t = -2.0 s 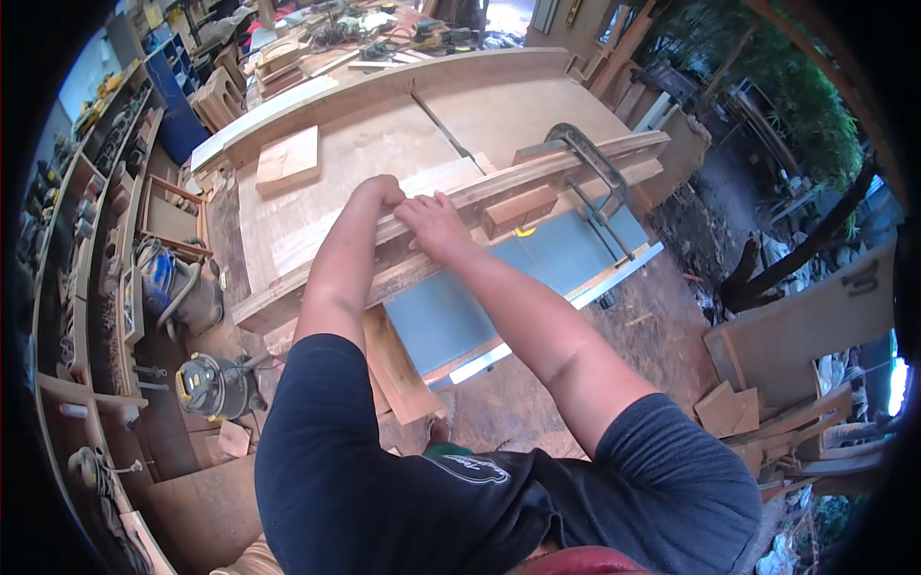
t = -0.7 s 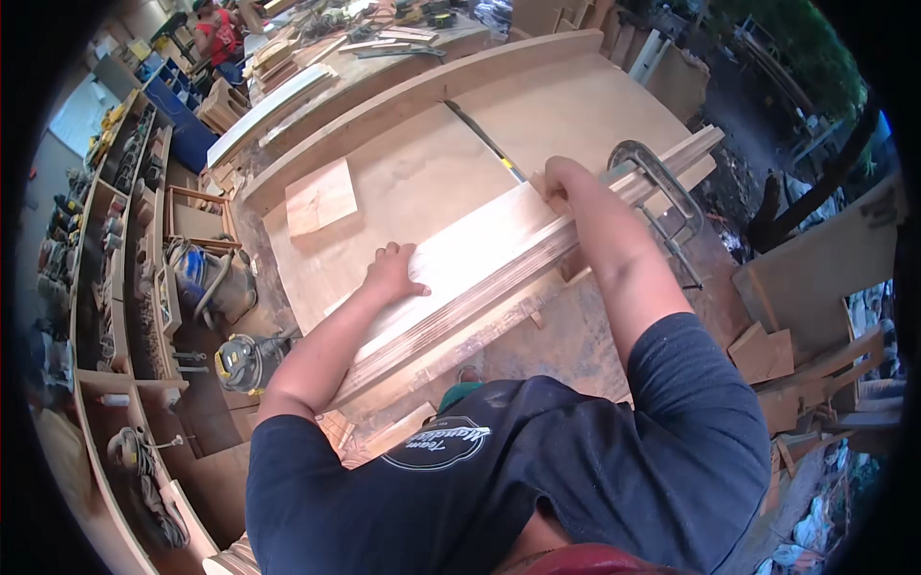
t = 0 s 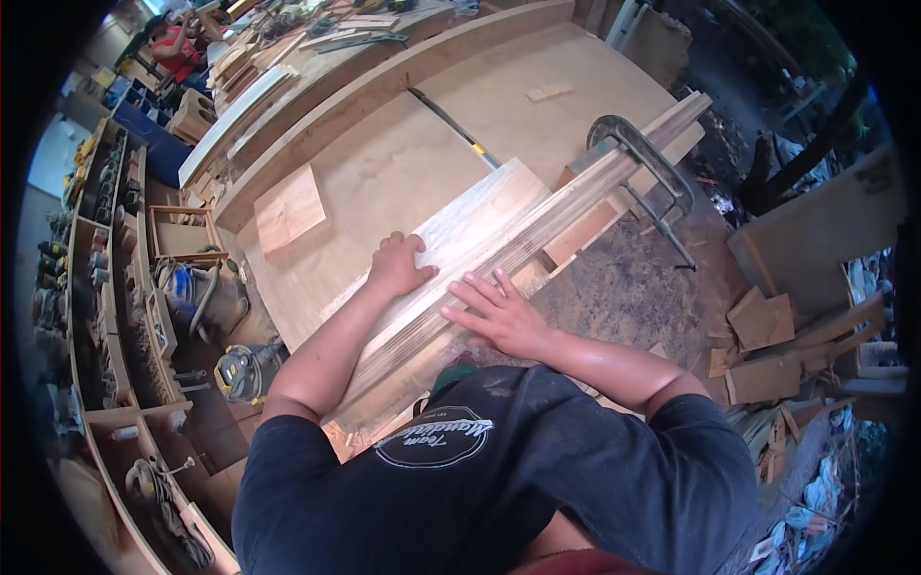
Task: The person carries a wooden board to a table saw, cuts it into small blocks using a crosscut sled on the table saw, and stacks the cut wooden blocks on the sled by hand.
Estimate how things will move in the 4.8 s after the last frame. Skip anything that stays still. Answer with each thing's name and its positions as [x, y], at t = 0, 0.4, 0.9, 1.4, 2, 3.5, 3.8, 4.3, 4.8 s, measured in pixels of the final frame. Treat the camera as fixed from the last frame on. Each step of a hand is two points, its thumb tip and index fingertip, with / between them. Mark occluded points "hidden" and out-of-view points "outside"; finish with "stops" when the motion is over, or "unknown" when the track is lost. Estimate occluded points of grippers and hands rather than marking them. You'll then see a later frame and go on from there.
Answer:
plywood crosscut sled: [449, 180] [461, 176] [464, 171] [468, 158] [453, 178] [457, 175] [463, 170] [475, 168] [462, 167]
long pale wooden board: [436, 244] [431, 235] [417, 218] [418, 202] [436, 245] [443, 235] [434, 217] [430, 194] [432, 208]
left hand: [432, 273]/[420, 247] [423, 258]/[406, 254] [411, 241]/[403, 231] [403, 227]/[404, 223] [419, 280]/[415, 261] [428, 270]/[420, 250] [420, 253]/[416, 239] [420, 225]/[418, 214] [419, 239]/[421, 230]
right hand: [475, 336]/[449, 307] [451, 308]/[424, 292] [445, 290]/[421, 274] [440, 272]/[423, 257] [456, 306]/[444, 290] [456, 312]/[431, 293] [449, 304]/[425, 278] [446, 277]/[430, 258] [449, 285]/[430, 258]

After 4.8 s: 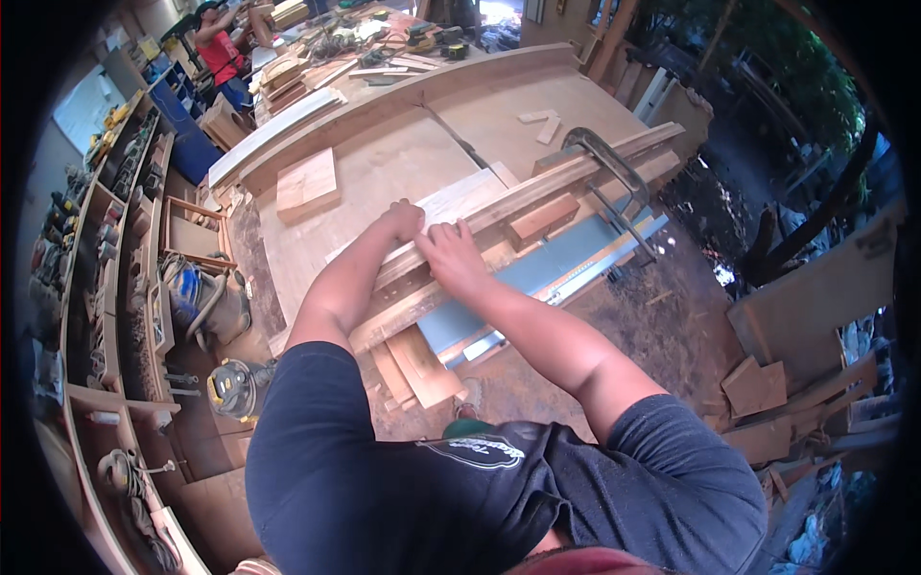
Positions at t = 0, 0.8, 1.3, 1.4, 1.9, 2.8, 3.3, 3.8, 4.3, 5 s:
long pale wooden board: [427, 210] [429, 233] [442, 227] [445, 228] [438, 219] [427, 199] [434, 229] [441, 228] [450, 223] [443, 220]
small cut wooden block: [505, 174] [504, 183] [548, 123] stops
small cut wooden block: hidden hidden hidden hidden hidden [502, 176] [502, 176] [522, 165] [531, 136] [531, 136]
left hand: [414, 236]/[416, 230] [432, 260]/[424, 243] [435, 255]/[429, 234] [429, 261]/[423, 236] [419, 251]/[416, 233] [416, 226]/[417, 221] [428, 258]/[422, 244] [436, 256]/[430, 240] [438, 248]/[431, 226] [425, 249]/[412, 224]
right hand: [434, 265]/[419, 235] [509, 179]/[520, 174] [455, 289]/[438, 250] [456, 281]/[434, 255] [443, 275]/[425, 247] [437, 251]/[424, 222] [460, 231]/[457, 216] [512, 159]/[524, 155] [451, 300]/[433, 253] [442, 280]/[424, 254]

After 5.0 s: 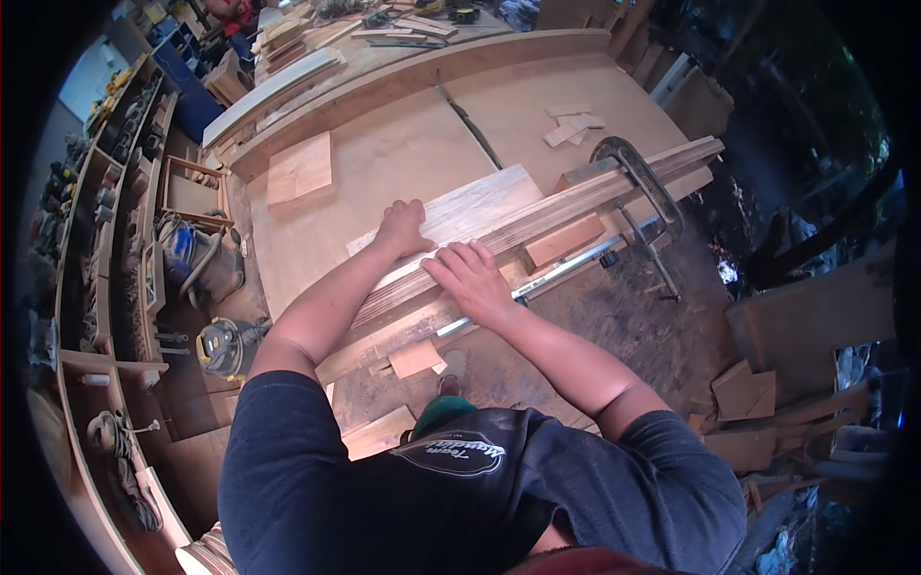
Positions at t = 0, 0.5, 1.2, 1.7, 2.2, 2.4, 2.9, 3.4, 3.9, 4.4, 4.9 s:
plywood crosscut sled: [468, 164] [479, 166] [469, 158] [450, 159] [450, 159] [455, 159] [463, 164] [473, 184] [465, 179] [457, 142] [457, 142]
long pale wooden board: [453, 216] [447, 198] [451, 207] [451, 224] [448, 228] [464, 220] [461, 214] [450, 195] [441, 191] [455, 226] [479, 223]
small cut wooden block: hidden [528, 183] [528, 183] [534, 185] [562, 122] stops
small cut wooden block: hidden hidden hidden hidden hidden hidden hidden [523, 182] [523, 182] [523, 182] [578, 146]
left hand: [431, 247]/[419, 217] [426, 228]/[417, 204] [428, 243]/[422, 220] [424, 264]/[413, 235] [431, 264]/[426, 231] [432, 261]/[425, 227] [420, 258]/[412, 238] [416, 229]/[411, 215] [414, 227]/[408, 214] [427, 269]/[415, 250] [426, 268]/[419, 246]
right hand: [446, 290]/[429, 262] [443, 278]/[428, 246] [450, 281]/[439, 252] [529, 192]/[536, 187] [488, 218]/[500, 178] [452, 320]/[433, 279] [447, 293]/[426, 271] [440, 276]/[425, 243] [435, 255]/[424, 240] [477, 222]/[486, 199] [567, 140]/[585, 138]

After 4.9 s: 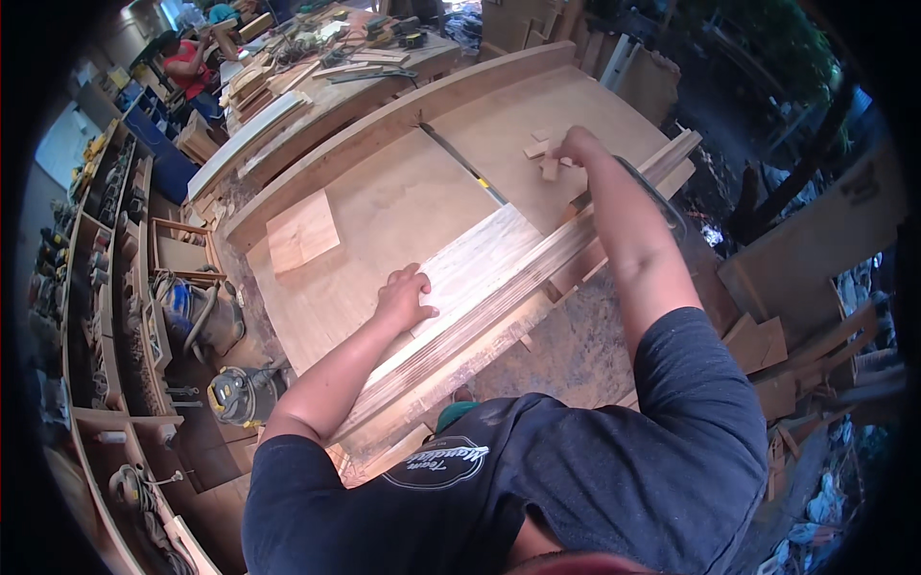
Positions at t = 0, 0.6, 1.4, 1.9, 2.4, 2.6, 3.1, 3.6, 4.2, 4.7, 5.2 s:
plywood crosscut sled: [455, 200] [447, 210] [468, 216] [449, 212] [445, 206] [445, 206] [441, 208] [450, 216] [456, 208] [454, 209] [441, 217]
long pale wooden board: [471, 263] [468, 258] [446, 228] [444, 236] [464, 259] [464, 253] [475, 249] [468, 254] [447, 231] [453, 234] [461, 258]
small cut wooden block: [550, 167] [543, 140] [543, 140] [543, 140] [543, 140] [543, 140] hidden hidden hidden hidden hidden
small cut wooden block: hidden hidden [506, 211] [506, 211] [514, 216] [518, 210] [530, 134] stops
left hand: [430, 316]/[419, 296] [430, 314]/[417, 295] [405, 274]/[402, 263] [409, 282]/[403, 271] [431, 315]/[420, 298] [431, 312]/[419, 294] [447, 301]/[434, 280] [433, 303]/[415, 277] [408, 279]/[406, 253] [414, 284]/[410, 256] [428, 308]/[420, 277]
right hand: [537, 163]/[554, 157] [470, 341]/[449, 318] [447, 318]/[431, 292] [447, 320]/[437, 299] [498, 223]/[499, 218] [518, 221]/[522, 213] [480, 322]/[472, 275] [469, 338]/[453, 310] [451, 321]/[440, 292] [456, 318]/[445, 293] [497, 222]/[500, 216]

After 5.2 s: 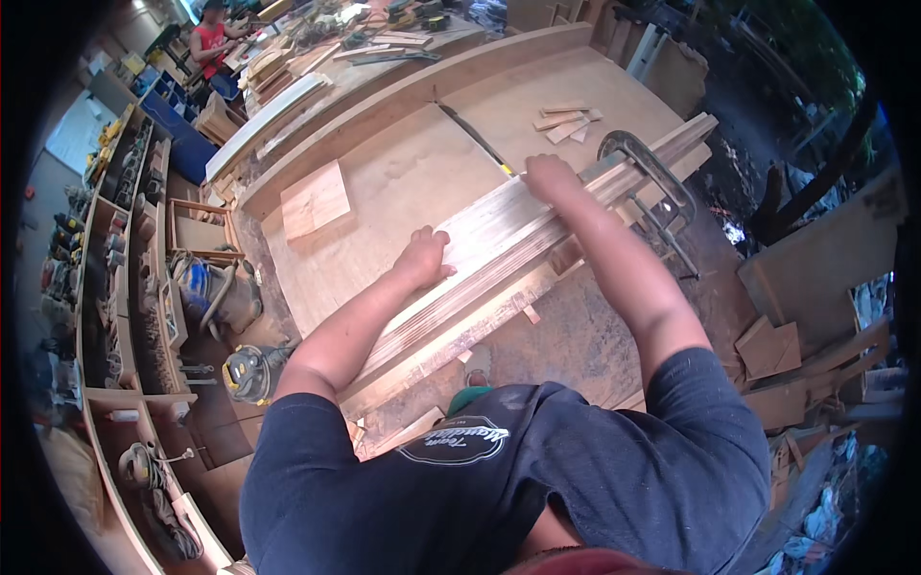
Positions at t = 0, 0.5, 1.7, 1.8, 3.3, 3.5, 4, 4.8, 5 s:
long pale wooden board: [486, 226] [495, 217] [477, 204] [479, 199] [486, 226] [497, 224] [504, 212] stops
small cut wooden block: [537, 187] [572, 138] [591, 131] stops
small cut wooden block: hidden hidden [534, 195] [534, 195] [564, 166] [598, 130] stops
left hand: [449, 273]/[444, 241] [465, 264]/[458, 233] [440, 241]/[442, 221] [439, 235]/[443, 216] [466, 267]/[456, 240] [470, 269]/[459, 240] [474, 259]/[463, 234] [470, 257]/[462, 235] [478, 256]/[467, 231]
right hand: [524, 192]/[528, 187] [556, 137]/[572, 117] [479, 283]/[470, 251] [479, 280]/[471, 248] [552, 163]/[567, 158] [577, 117]/[593, 103] [541, 287]/[547, 283] [553, 302]/[563, 307] [552, 332]/[557, 336]

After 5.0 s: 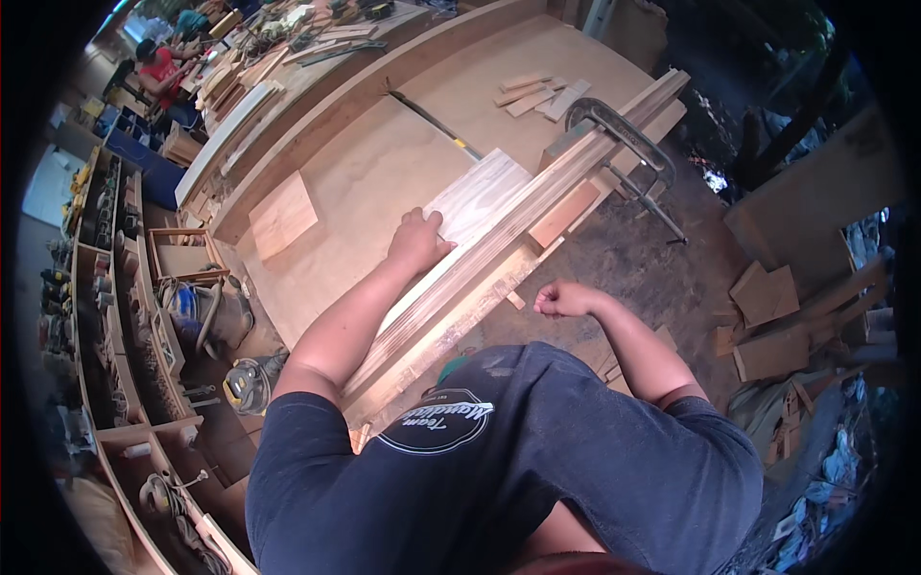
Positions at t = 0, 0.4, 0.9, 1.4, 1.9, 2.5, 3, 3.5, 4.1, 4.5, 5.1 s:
plywood crosscut sled: [436, 172] [436, 172] [436, 166] [441, 160] [448, 159] [450, 161] [431, 168] [439, 164] [445, 174] [457, 161] [536, 145]
long pale wooden board: [476, 197] [472, 195] [473, 199] [472, 193] [465, 188] [458, 174] [469, 199] [472, 195] [479, 191] stops
small cut wooden block: hidden hidden hidden hidden hidden [501, 170] [501, 170] [520, 154] [556, 114] [581, 87] [581, 87]
left hand: [450, 245]/[437, 221] [440, 247]/[429, 223] [447, 250]/[438, 223] [442, 242]/[433, 218] [432, 226]/[425, 208] [430, 212]/[421, 194] [452, 241]/[440, 218] [452, 232]/[437, 220] [448, 268]/[427, 238] [455, 276]/[435, 245] [614, 209]/[619, 193]
right hand: [535, 311]/[541, 313] [514, 331]/[519, 328] [471, 294]/[449, 257] [465, 288]/[444, 257] [456, 279]/[438, 249] [451, 267]/[430, 235] [471, 271]/[459, 248] [512, 155]/[520, 149] [486, 328]/[482, 324] [505, 311]/[505, 303] [711, 334]/[708, 331]

